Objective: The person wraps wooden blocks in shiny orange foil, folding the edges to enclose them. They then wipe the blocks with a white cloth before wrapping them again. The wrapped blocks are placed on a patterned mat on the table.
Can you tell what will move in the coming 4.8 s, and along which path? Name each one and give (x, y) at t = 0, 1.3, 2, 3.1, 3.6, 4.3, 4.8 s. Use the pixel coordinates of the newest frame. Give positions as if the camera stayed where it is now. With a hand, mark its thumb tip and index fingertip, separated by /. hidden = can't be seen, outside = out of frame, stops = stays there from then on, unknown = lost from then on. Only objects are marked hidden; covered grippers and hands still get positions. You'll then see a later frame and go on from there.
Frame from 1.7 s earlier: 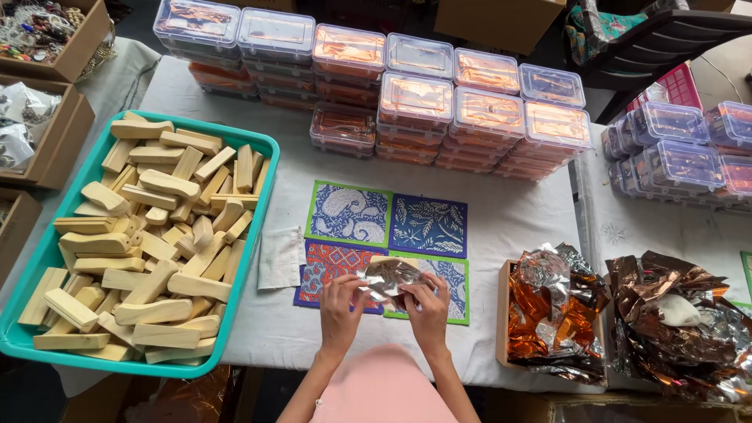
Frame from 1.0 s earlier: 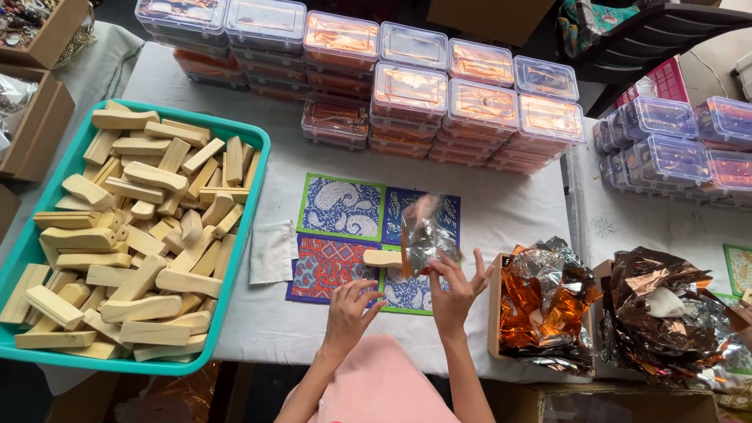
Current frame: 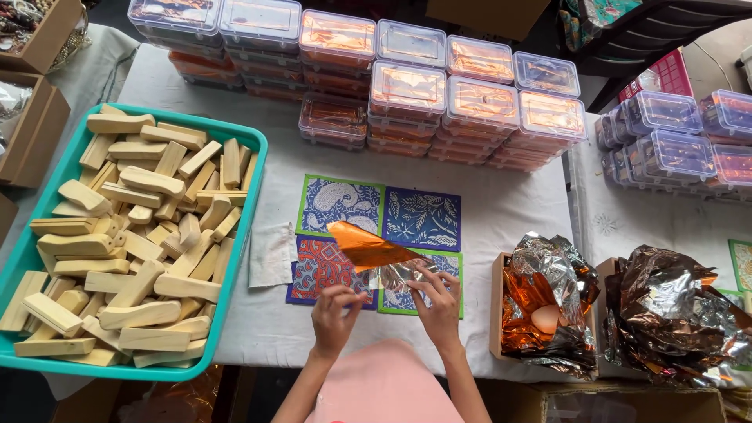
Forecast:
orange and silver foil sheet: (378, 254) (299, 218) (318, 247) (353, 241) (351, 239) (350, 246) (378, 228)
pair of wooden blocks: (385, 263) (385, 263) (386, 263) (436, 283) (438, 284) (435, 282) (383, 264)
left hand: (364, 296)/(353, 296) (313, 241)/(306, 239) (352, 277)/(350, 259) (385, 275)/(384, 271) (377, 263)/(376, 260) (377, 280)/(364, 242) (401, 271)/(398, 237)
right hand: (411, 291)/(409, 283) (411, 290)/(423, 264) (395, 278)/(397, 256) (435, 296)/(448, 281) (437, 297)/(450, 280) (434, 296)/(448, 277) (388, 278)/(393, 254)

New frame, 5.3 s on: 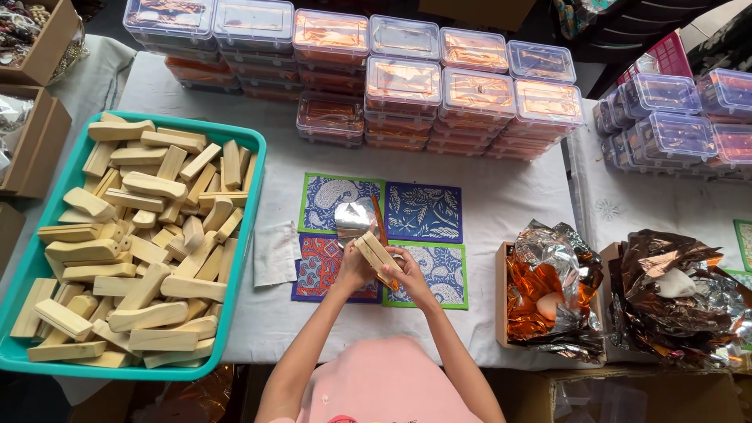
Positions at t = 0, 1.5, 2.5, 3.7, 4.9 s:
orange and silver foil sheet: (358, 221) (367, 254) (383, 246) (383, 240) (385, 235)
pair of wooden blocks: (376, 256) (369, 250) (381, 273) (389, 272) (383, 263)
left hand: (381, 261)/(384, 236) (355, 275)/(351, 258) (369, 252)/(352, 228) (384, 281)/(383, 257) (371, 304)/(364, 281)
right hand: (383, 266)/(385, 248) (375, 261)/(379, 245) (388, 282)/(385, 263) (391, 280)/(392, 259) (395, 278)/(391, 252)

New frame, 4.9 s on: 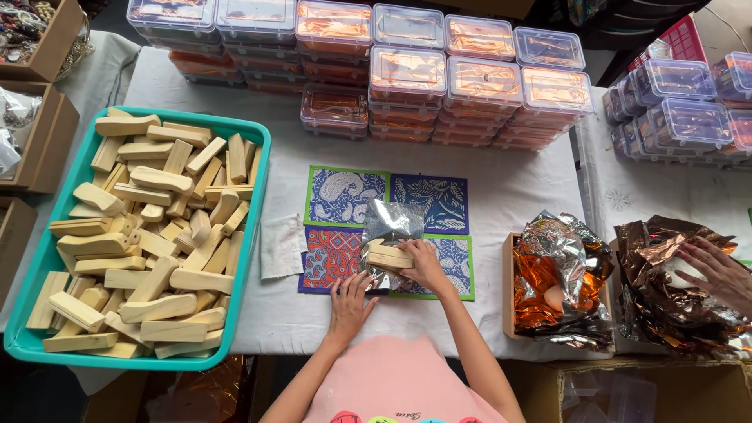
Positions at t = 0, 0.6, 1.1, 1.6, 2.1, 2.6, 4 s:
left hand: (377, 299)/(369, 276) (380, 278)/(385, 254) (385, 269)/(387, 247) (383, 271)/(385, 244) (384, 272)/(380, 246) (388, 268)/(379, 245) (386, 255)/(380, 250)
right hand: (401, 273)/(397, 247) (410, 245)/(421, 225) (409, 231)/(418, 209) (401, 273)/(396, 245) (404, 273)/(401, 242) (404, 271)/(403, 245) (404, 256)/(405, 254)

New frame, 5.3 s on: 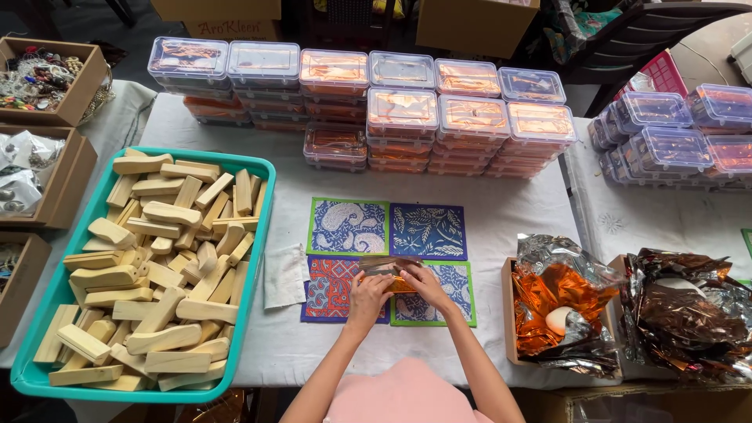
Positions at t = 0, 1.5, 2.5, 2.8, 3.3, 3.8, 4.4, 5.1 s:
orange and silver foil sheet: (390, 271) (388, 256) (387, 264) (390, 268) (395, 268) (395, 274) (397, 272) (389, 268)
left hand: (391, 294)/(392, 277) (387, 284)/(389, 261) (381, 252)/(376, 241) (388, 264)/(383, 254) (386, 268)/(387, 255) (380, 271)/(385, 263) (383, 283)/(386, 269) (384, 264)/(383, 260)
right hand: (401, 273)/(398, 265) (401, 286)/(397, 260) (402, 287)/(398, 259) (403, 287)/(401, 258) (404, 271)/(407, 231) (414, 274)/(408, 268) (412, 274)/(407, 263) (404, 268)/(403, 258)

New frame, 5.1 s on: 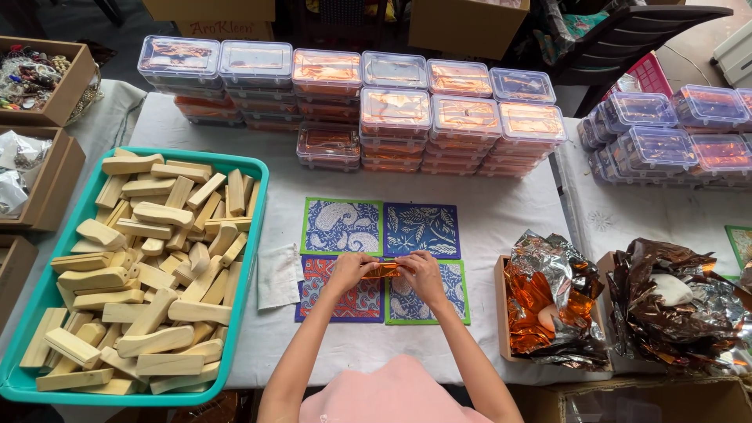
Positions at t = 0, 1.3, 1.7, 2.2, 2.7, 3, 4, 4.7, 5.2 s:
orange and silver foil sheet: (383, 269) (396, 296) (394, 294) (397, 295) (400, 313) (400, 312) (371, 287) (363, 241) (385, 203)
left hand: (378, 265)/(377, 261) (385, 312)/(381, 290) (383, 313)/(377, 291) (387, 312)/(380, 292) (392, 318)/(392, 306) (392, 317)/(392, 306) (361, 292)/(359, 286) (352, 243)/(347, 239) (371, 198)/(370, 197)
right hand: (397, 269)/(397, 259) (406, 279)/(412, 258) (416, 275)/(420, 257) (416, 279)/(420, 259) (413, 279)/(408, 276) (412, 279)/(409, 280) (418, 288)/(426, 275) stops

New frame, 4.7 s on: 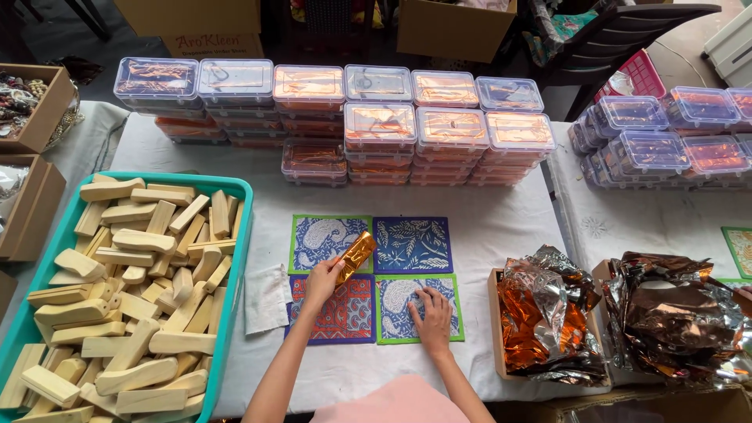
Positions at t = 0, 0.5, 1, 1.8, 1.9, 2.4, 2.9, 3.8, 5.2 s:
orange and silver foil sheet: (354, 257) (375, 217) (371, 219) (371, 252) (371, 260) (366, 275) (384, 290) (389, 302) (391, 303)
left hand: (343, 260)/(338, 256) (361, 213)/(359, 212) (360, 213)/(356, 204) (373, 272)/(367, 254) (371, 287)/(371, 270) (380, 303)/(375, 282) (367, 282)/(364, 275) (372, 287)/(365, 264) (370, 268)/(364, 256)
right hand: (410, 305)/(418, 290) (409, 304)/(417, 289) (409, 302)/(417, 288) (409, 302)/(417, 289) (412, 297)/(420, 284) (379, 282)/(387, 258) (398, 297)/(401, 264) (417, 319)/(411, 315) (399, 328)/(392, 308)

